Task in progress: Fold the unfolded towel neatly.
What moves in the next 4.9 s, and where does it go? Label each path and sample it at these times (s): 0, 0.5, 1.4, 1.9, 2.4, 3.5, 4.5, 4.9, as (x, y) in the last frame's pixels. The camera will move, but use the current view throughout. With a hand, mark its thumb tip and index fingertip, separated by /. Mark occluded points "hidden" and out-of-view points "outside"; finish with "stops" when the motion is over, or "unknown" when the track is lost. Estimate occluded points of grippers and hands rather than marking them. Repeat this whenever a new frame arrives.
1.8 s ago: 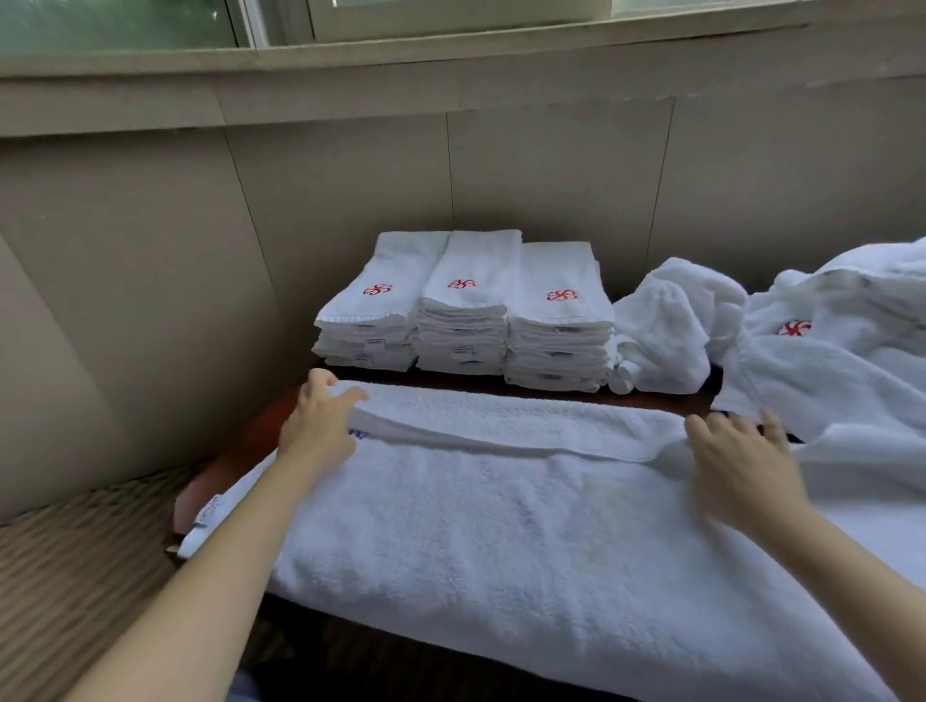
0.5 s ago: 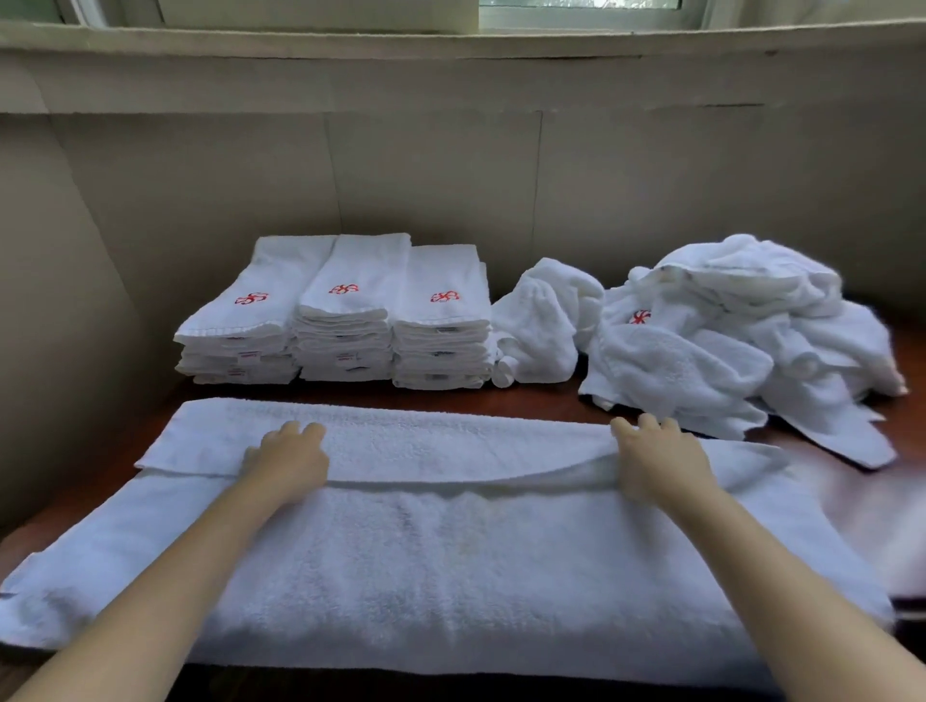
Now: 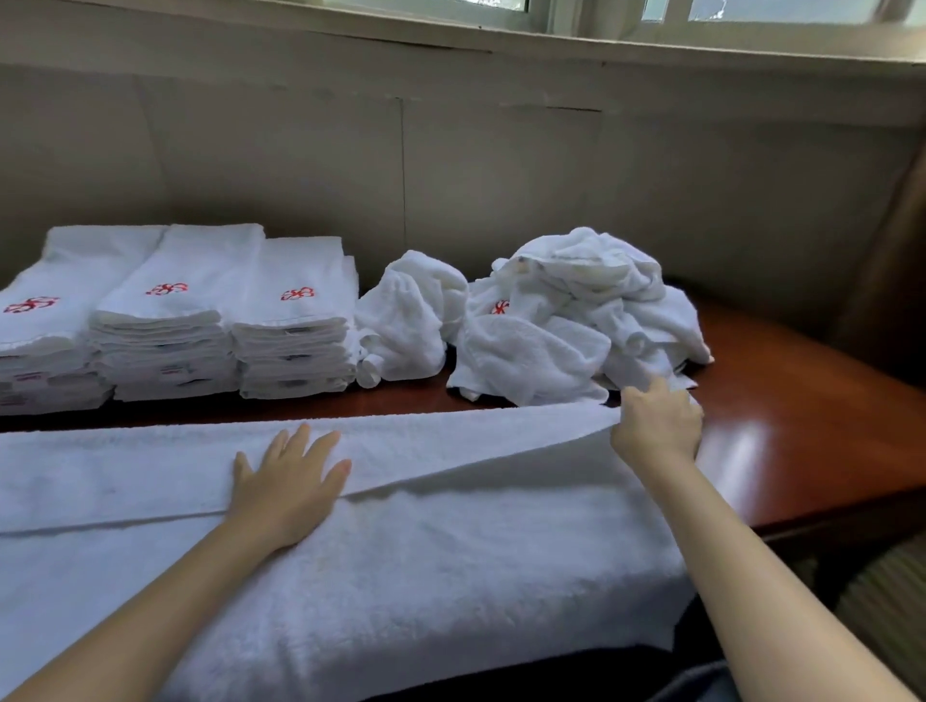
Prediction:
white towel with purple flower logo: (347, 536) (355, 541) (322, 547) (324, 553) (322, 564) (326, 561) (342, 547) (320, 547)
left hand: (345, 457)/(336, 427) (368, 496)/(353, 442) (252, 518)/(258, 477) (227, 519)/(244, 508) (236, 513)/(240, 514) (242, 504)/(235, 513) (225, 591)/(258, 521) outside
right hand: (636, 424)/(633, 411) (572, 422)/(567, 400) (423, 493)/(409, 453) (588, 461)/(566, 440) (597, 474)/(594, 482) (576, 483)/(563, 473) (462, 506)/(455, 501) (301, 665)/(278, 593)

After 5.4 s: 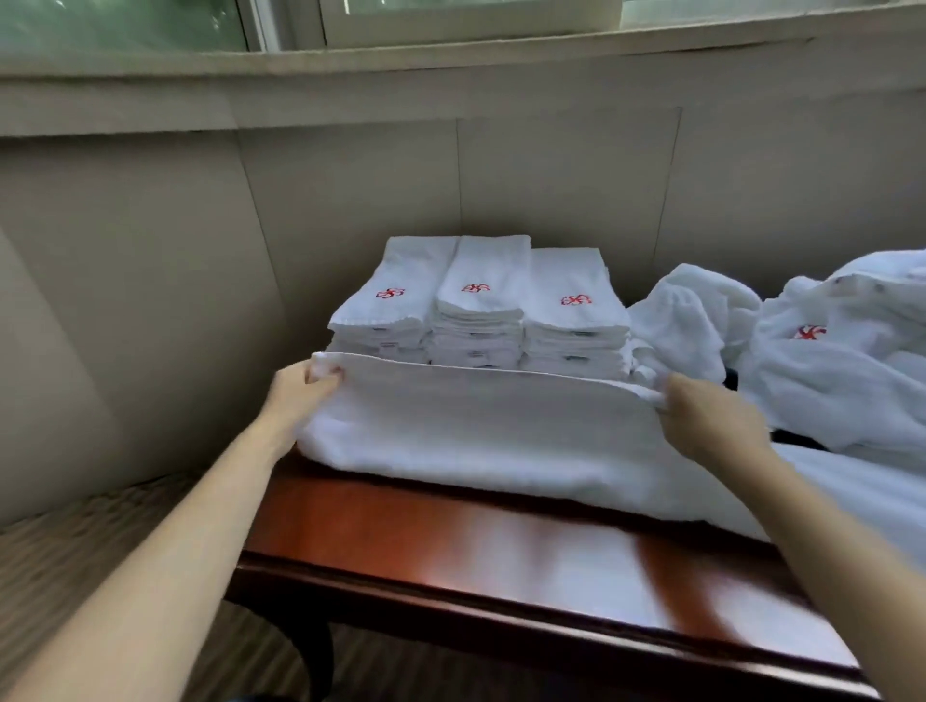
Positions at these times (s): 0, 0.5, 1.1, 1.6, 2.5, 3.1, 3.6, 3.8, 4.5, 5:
white towel with purple flower logo: (579, 449) (574, 455) (628, 487) (644, 488) (639, 488) (629, 487) (643, 498) (654, 500) (661, 493) (617, 486)
left hand: (339, 375)/(342, 379) (378, 393)/(378, 371) (566, 430)/(559, 411) (618, 427)/(621, 437) (612, 411)/(607, 425) (641, 433)/(625, 430) (647, 474)/(629, 424) (641, 494)/(636, 439) (412, 426)/(363, 412) (380, 406)/(354, 421)
right hand: (675, 401)/(675, 402) (635, 421)/(665, 428) (898, 534)/(871, 523) outside outside outside outside outside (714, 473)/(706, 438) (540, 452)/(541, 420)

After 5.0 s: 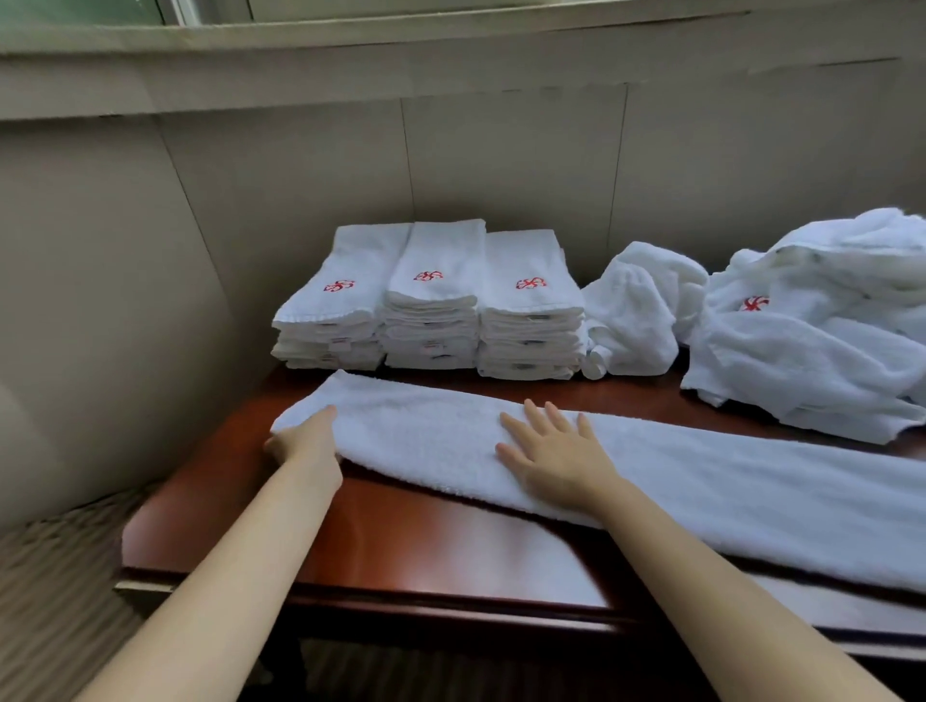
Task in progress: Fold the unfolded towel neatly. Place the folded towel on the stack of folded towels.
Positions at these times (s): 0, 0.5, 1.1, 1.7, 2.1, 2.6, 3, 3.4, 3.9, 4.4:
white towel with purple flower logo: (579, 470) (630, 455) (738, 467) (723, 473) (738, 473) (693, 468) (687, 465) (617, 503) (553, 518) (505, 431)
left hand: (332, 407)/(306, 425) (582, 438)/(615, 410) (587, 419)/(548, 406) (603, 455)/(557, 434) (610, 452)/(591, 450) (562, 427)/(553, 425) (586, 424)/(536, 423) (528, 418)/(480, 378) (511, 479)/(514, 409) (463, 389)/(453, 306)
right hand: (500, 443)/(501, 410) (654, 307)/(602, 345) outside/(915, 388) (922, 455)/(924, 479) outside/(920, 467) (807, 457)/(790, 437) (820, 449)/(827, 472) (713, 500)/(750, 521) (596, 446)/(576, 427) (553, 392)/(540, 324)

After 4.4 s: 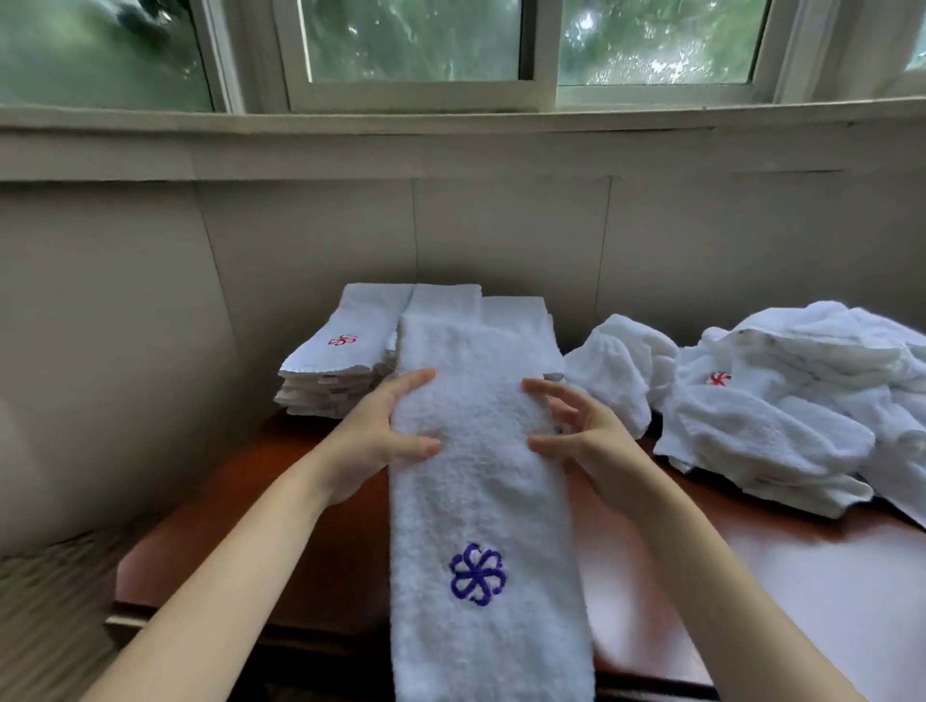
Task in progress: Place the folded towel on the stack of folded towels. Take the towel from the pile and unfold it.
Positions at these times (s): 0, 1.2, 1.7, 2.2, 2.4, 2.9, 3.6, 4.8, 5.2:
white towel with purple flower logo: (482, 485) (513, 334) (515, 326) (514, 325) stops
white towel with red flower logo: (832, 340) (832, 340) (832, 340) (832, 340) (832, 340) (832, 340) (834, 335) (579, 484) (541, 514)
left hand: (445, 445)/(441, 370) (490, 310)/(484, 298) (502, 329)/(483, 324) (508, 365)/(496, 349) (503, 372)/(498, 353) (522, 396)/(515, 382) (768, 351)/(773, 296) (432, 495)/(463, 511) (399, 482)/(409, 469)
right hand: (526, 451)/(516, 390) (531, 314)/(532, 297) (525, 332)/(534, 321) (533, 347)/(532, 344) (556, 351)/(541, 351) (590, 385)/(577, 362) (872, 347)/(853, 354) (695, 522)/(667, 467) (648, 558)/(642, 544)

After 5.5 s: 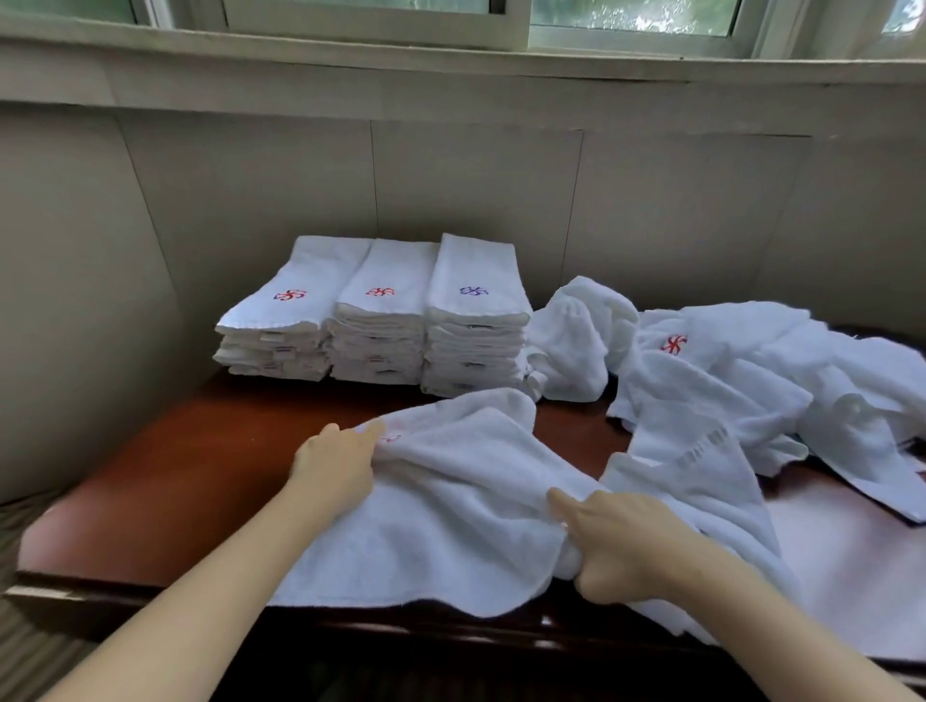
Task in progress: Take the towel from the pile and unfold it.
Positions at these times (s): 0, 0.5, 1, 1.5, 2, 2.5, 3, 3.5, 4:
white towel with red flower logo: (514, 507) (531, 511) (524, 474) (531, 423) (549, 383) (514, 366) (470, 500) (478, 512) (498, 501)
left hand: (358, 453)/(377, 419) (417, 491)/(427, 464) (512, 537)/(514, 499) (359, 275)/(381, 267) (206, 147)/(258, 131) (224, 73)/(240, 44) (361, 470)/(349, 440) (256, 429)/(228, 401) (184, 404)/(216, 388)
right hand: (589, 553)/(569, 521) (599, 558)/(571, 520) (604, 474)/(625, 449) (655, 431)/(621, 426) (890, 219)/(882, 219) outside (549, 461)/(556, 440) (549, 461)/(559, 453) (396, 453)/(408, 431)

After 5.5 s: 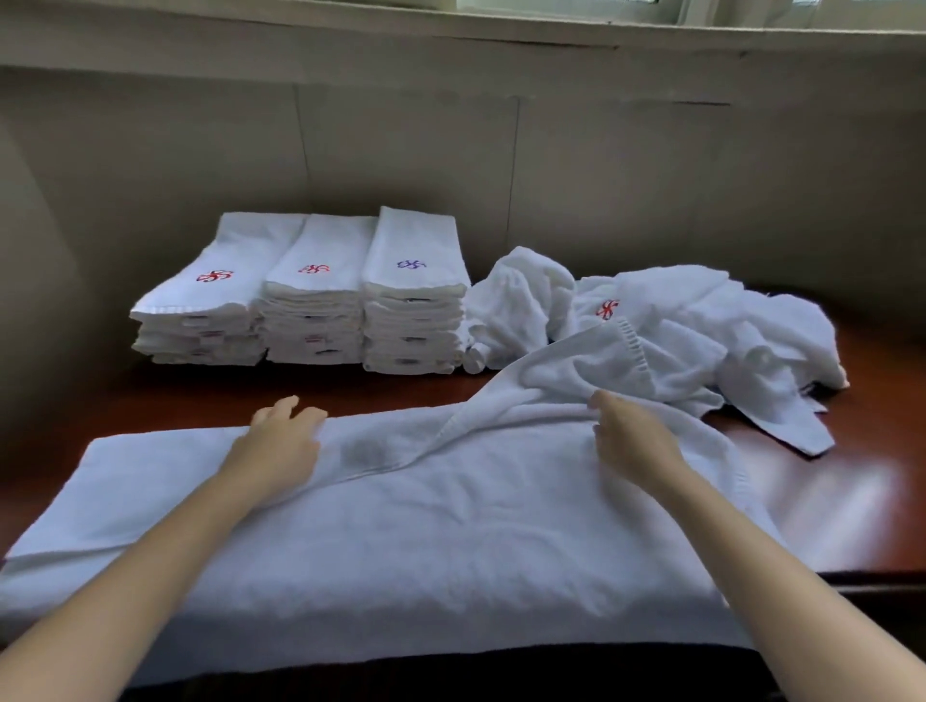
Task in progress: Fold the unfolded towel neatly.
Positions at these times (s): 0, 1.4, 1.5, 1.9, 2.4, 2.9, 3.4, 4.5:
white towel with red flower logo: (412, 521) (404, 515) (409, 508) (447, 512) (441, 513) (440, 516) (445, 525) (417, 520)
left hand: (311, 436)/(321, 410) (331, 418)/(335, 404) (409, 422)/(413, 399) (533, 404)/(511, 386) (465, 426)/(444, 381) (466, 432)/(442, 385) (465, 444)/(449, 399) (379, 405)/(365, 394)
right hand: (606, 422)/(596, 403) (686, 413)/(708, 399) (676, 417)/(691, 419) (657, 384)/(658, 389) (649, 403)/(665, 409) (706, 443)/(699, 450) (682, 414)/(672, 411) (586, 397)/(602, 398)

